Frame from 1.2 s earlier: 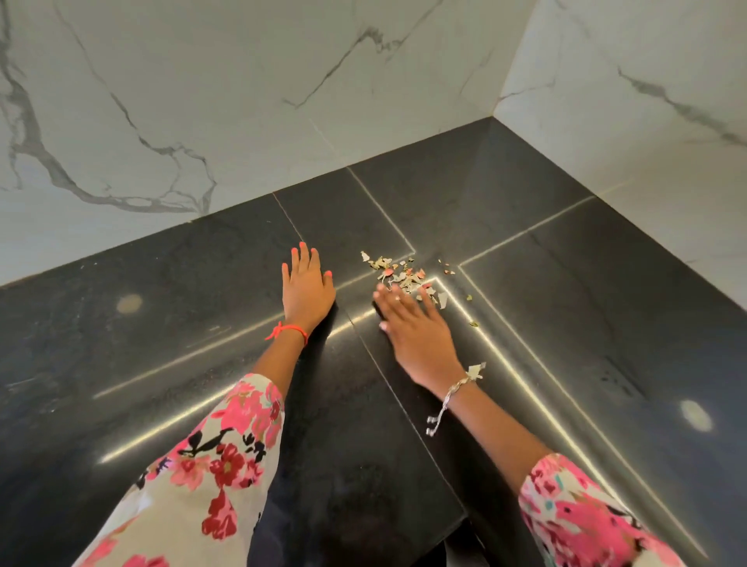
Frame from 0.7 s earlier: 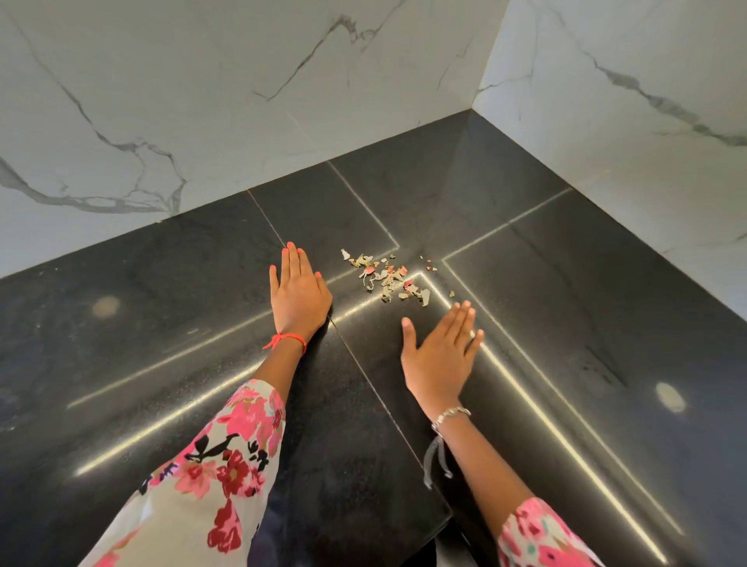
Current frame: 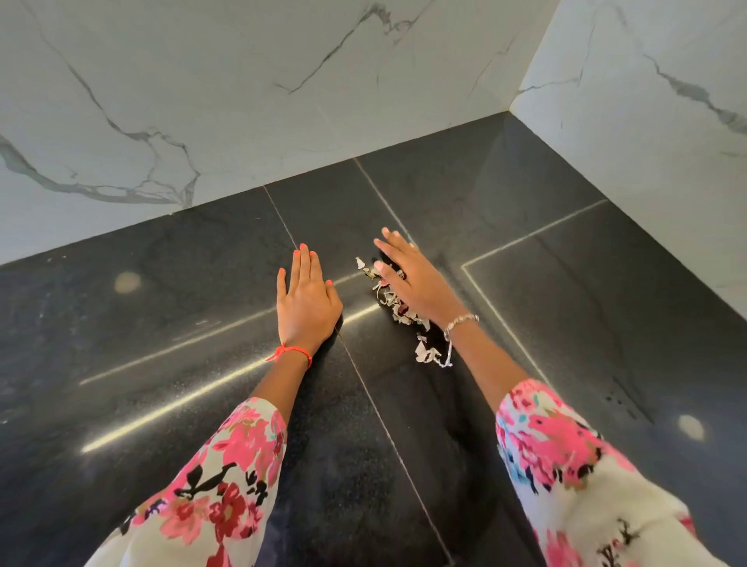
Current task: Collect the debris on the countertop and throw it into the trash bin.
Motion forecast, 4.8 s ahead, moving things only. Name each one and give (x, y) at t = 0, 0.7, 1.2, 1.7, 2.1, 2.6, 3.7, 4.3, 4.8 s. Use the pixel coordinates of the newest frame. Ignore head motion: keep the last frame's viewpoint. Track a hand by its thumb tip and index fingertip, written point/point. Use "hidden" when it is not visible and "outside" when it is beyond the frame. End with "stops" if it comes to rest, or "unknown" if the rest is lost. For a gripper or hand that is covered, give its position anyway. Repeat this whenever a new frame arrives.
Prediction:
pile of dry peel scraps: (393, 299) (415, 336) (410, 331) (387, 346) (366, 345) (356, 355) (361, 406) (350, 399) (338, 425)
left hand: (325, 280)/(308, 249) (325, 279)/(311, 249) (370, 309)/(384, 296) (386, 316)/(406, 304) (366, 317)/(379, 302) (355, 326)/(368, 308) (365, 370)/(386, 357) (350, 370)/(367, 353) (335, 394)/(350, 374)
right hand: (379, 263)/(378, 237) (415, 349)/(407, 308) (438, 333)/(427, 331) (422, 338)/(391, 319) (410, 320)/(404, 292) (383, 343)/(375, 307) (379, 418)/(365, 397) (416, 385)/(431, 342) (395, 408)/(388, 356)

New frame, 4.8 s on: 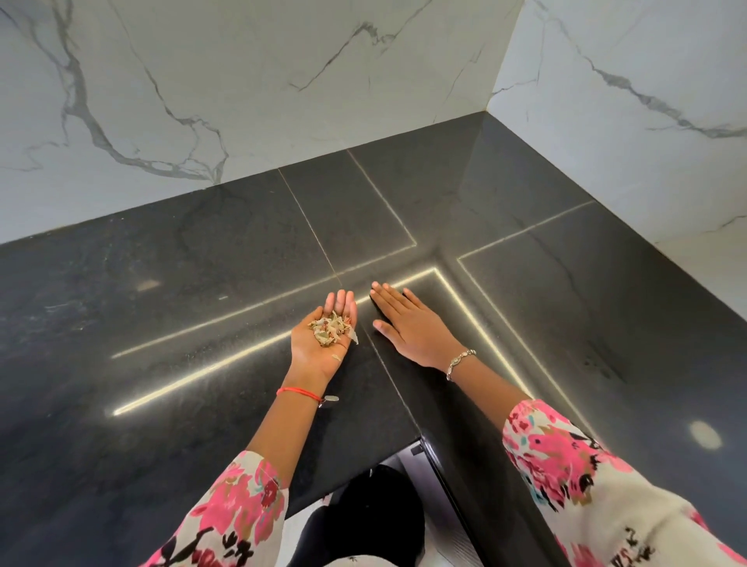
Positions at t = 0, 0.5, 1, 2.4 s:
pile of dry peel scraps: (331, 329) (360, 401) (384, 503) (367, 522)
left hand: (330, 308)/(341, 290) (358, 375)/(373, 360) (390, 477)/(413, 476) (362, 504)/(376, 505)
right hand: (377, 321)/(374, 288) (411, 416)/(393, 372) (431, 412)/(430, 373) (394, 538)/(393, 532)

